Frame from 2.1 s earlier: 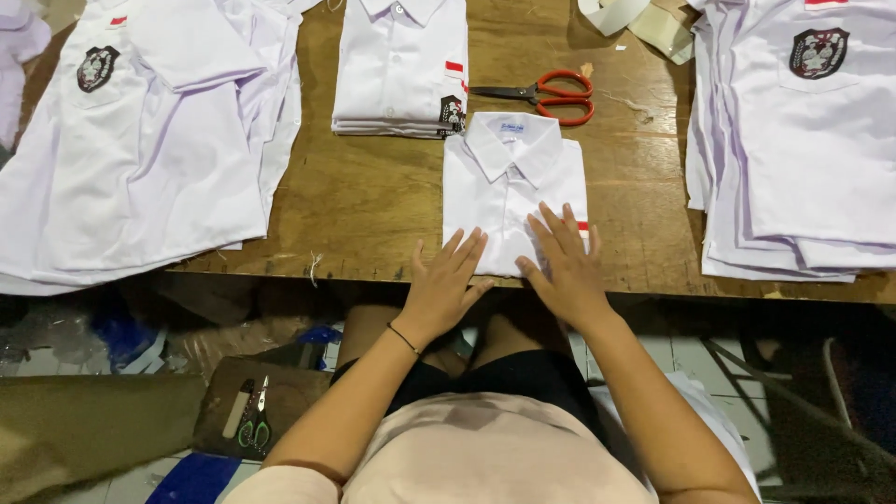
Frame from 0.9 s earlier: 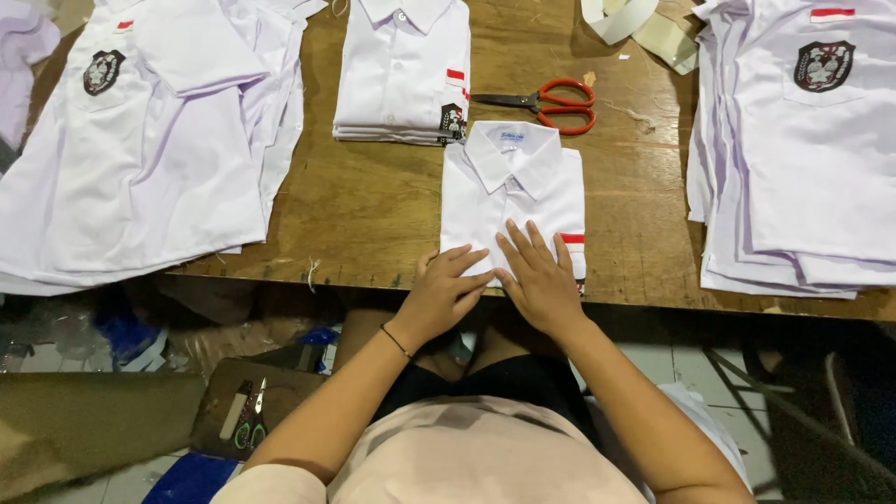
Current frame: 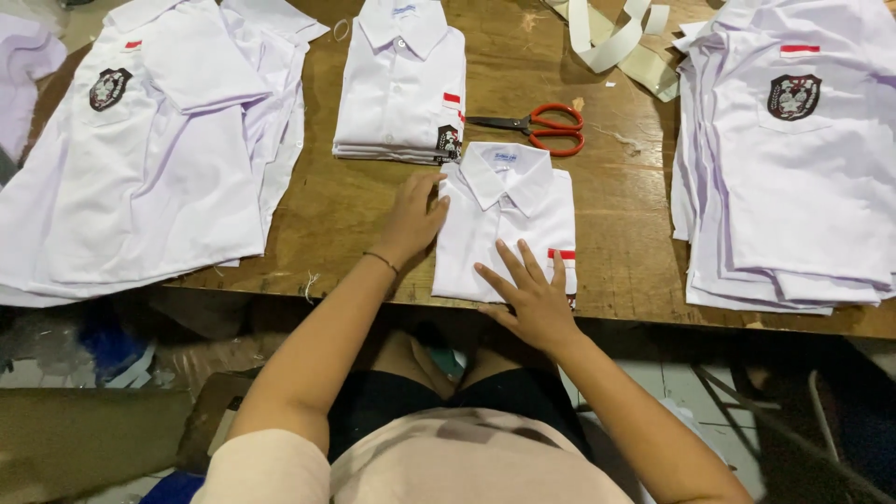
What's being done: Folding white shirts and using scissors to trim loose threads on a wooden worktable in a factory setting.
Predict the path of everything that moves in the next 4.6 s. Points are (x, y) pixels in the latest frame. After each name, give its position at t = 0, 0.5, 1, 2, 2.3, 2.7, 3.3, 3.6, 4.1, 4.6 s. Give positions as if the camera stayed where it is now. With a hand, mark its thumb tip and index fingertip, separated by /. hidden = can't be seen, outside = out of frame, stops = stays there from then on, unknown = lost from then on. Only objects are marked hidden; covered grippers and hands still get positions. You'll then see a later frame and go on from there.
left hand: (446, 200)/(446, 177) (456, 186)/(458, 172) (464, 191)/(464, 178) (460, 171)/(458, 175) (470, 184)/(478, 169) (467, 172)/(469, 164) (459, 173)/(456, 164) (511, 218)/(507, 189) (493, 238)/(481, 203) (464, 235)/(444, 216)
right hand: (480, 310)/(477, 266) (518, 308)/(505, 285) (514, 316)/(505, 289) (514, 315)/(505, 287) (514, 315)/(504, 287) (515, 314)/(507, 287) (516, 314)/(507, 288) (516, 312)/(507, 286) (571, 253)/(571, 243) (578, 208)/(583, 204)

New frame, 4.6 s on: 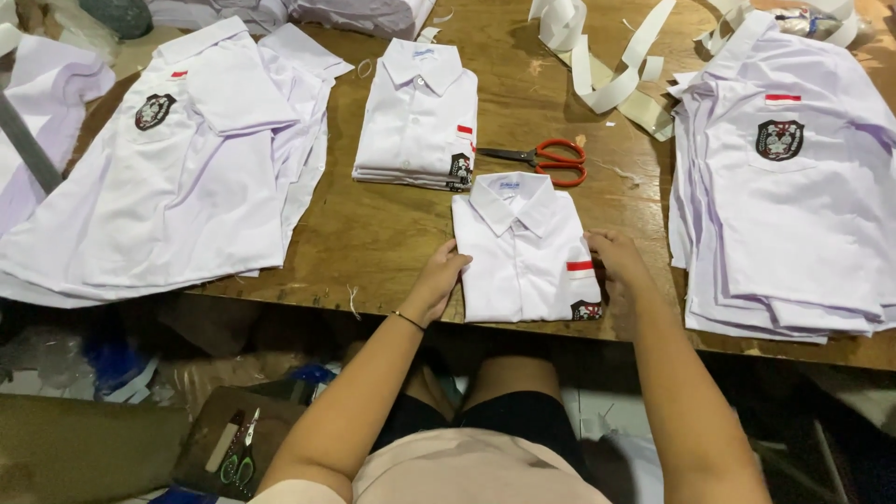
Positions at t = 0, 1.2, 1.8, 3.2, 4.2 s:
folded white shirt: (524, 252) (514, 254) (478, 199) (422, 94) (415, 103)
left hand: (474, 256)/(456, 239) (454, 241)/(455, 227) (405, 183)/(414, 169) (378, 43)/(378, 46) (413, 67)/(405, 51)
right hand: (582, 236)/(587, 232) (576, 247)/(573, 232) (549, 202)/(548, 188) (471, 59)/(476, 63) (418, 68)/(439, 53)

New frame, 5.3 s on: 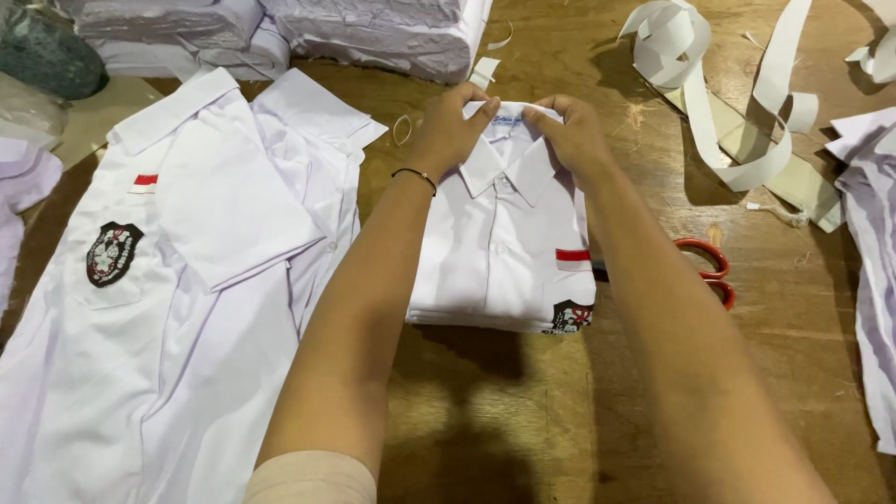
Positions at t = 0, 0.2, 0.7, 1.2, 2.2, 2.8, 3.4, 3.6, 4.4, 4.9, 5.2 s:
unbuttoned white shirt with crest: (175, 297) (175, 297) (175, 297) (175, 297) (175, 297) (175, 297) (175, 297) (175, 297) (177, 317) (123, 397) (186, 469)
left hand: (498, 100)/(489, 108) (497, 98)/(488, 116) (472, 93)/(468, 113) (506, 155)/(506, 122) (492, 260)/(483, 211) (459, 389)/(442, 322) outside outside (144, 386)/(145, 366) (106, 468)/(132, 393) outside
right hand: (526, 112)/(528, 118) (526, 114)/(529, 120) (537, 105)/(545, 112) (513, 163)/(525, 130) (486, 262)/(497, 214) (496, 388)/(504, 329) (425, 502)/(420, 475) outside/(320, 488) (190, 276)/(202, 274) outside (351, 479)/(337, 444)

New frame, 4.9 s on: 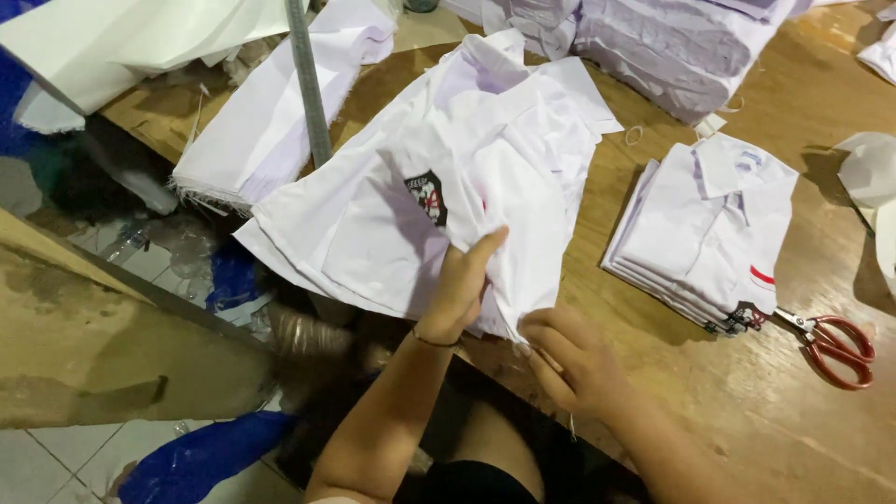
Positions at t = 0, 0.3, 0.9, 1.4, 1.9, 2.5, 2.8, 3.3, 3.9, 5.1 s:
unbuttoned white shirt with crest: (483, 203) (515, 264) (733, 463) outside outside outside outside outside outside (846, 486)
left hand: (503, 229)/(492, 203) (607, 372)/(596, 318) outside outside outside outside outside outside/(891, 411) (859, 403)/(865, 384) (846, 354)/(855, 326)
right hand: (525, 346)/(521, 338) (686, 299)/(644, 289) outside outside outside outside outside outside outside outside

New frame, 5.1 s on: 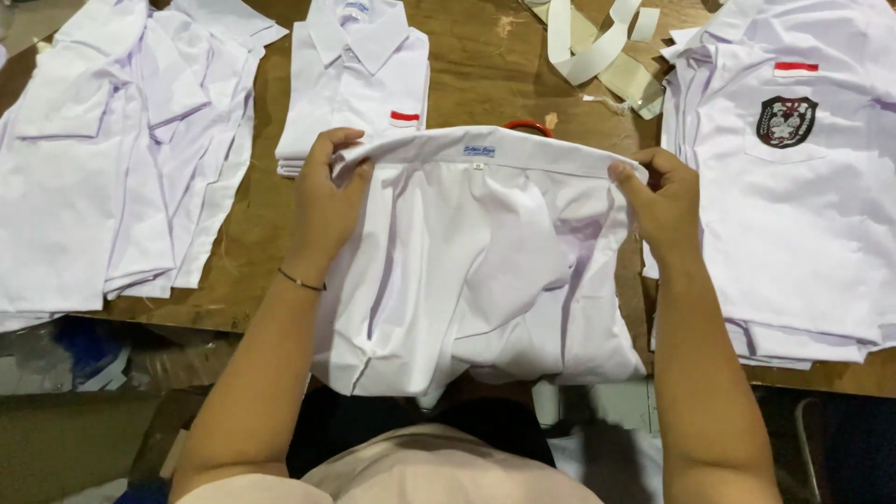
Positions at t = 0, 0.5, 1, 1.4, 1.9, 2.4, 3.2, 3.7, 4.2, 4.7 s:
unbuttoned white shirt with crest: (479, 266) (493, 284) (470, 288) (439, 293) (397, 272) (394, 263) (406, 289) (420, 302) stops
left hand: (368, 157)/(358, 128) (510, 259)/(489, 214) (442, 250)/(426, 218) (375, 241)/(372, 197) (260, 177)/(263, 125) (272, 145)/(248, 129) (286, 200)/(279, 184) (407, 257)/(422, 231) (465, 277)/(463, 222) (465, 275)/(468, 233)
right hand: (612, 167)/(624, 169) (547, 210)/(553, 209) (440, 278)/(448, 272) (480, 266)/(495, 244) (547, 203)/(556, 181) (551, 153)/(560, 148) (515, 231)/(533, 204) (496, 261)/(497, 246) (489, 266)/(491, 260) (509, 238)/(509, 242)

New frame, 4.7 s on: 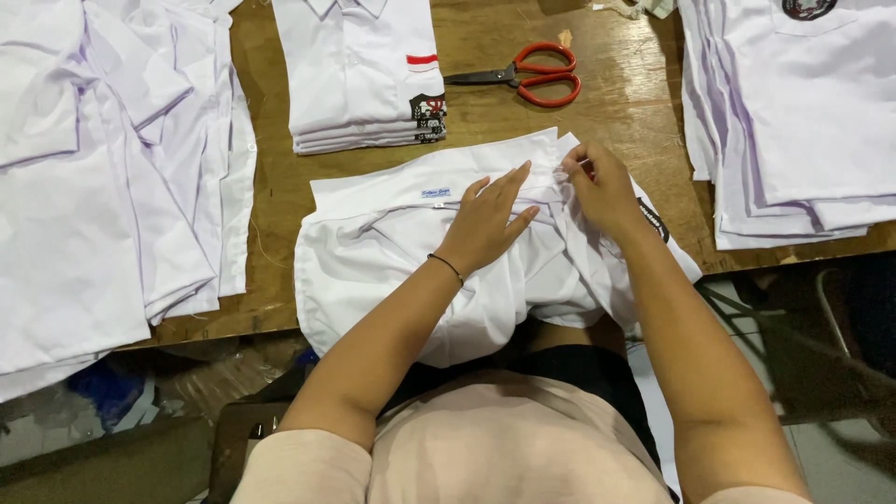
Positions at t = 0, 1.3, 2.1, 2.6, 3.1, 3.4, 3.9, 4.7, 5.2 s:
unbuttoned white shirt with crest: (483, 252) (486, 254) (481, 256) (472, 256) (465, 254) (462, 250) (461, 253) (477, 252) (475, 251)
left hand: (538, 209)/(527, 165) (532, 214)/(541, 199) (524, 210)/(536, 196) (337, 219)/(333, 190) (319, 231)/(282, 203) (304, 225)/(289, 196) (306, 235)/(280, 202) (346, 228)/(276, 188) (343, 227)/(278, 186)
right hand: (567, 163)/(568, 167) (574, 157)/(573, 160) (578, 155)/(575, 164) (491, 218)/(489, 206) (458, 238)/(454, 226) (439, 237)/(433, 226) (376, 232)/(370, 218) (364, 222)/(361, 217) (389, 175)/(389, 176)

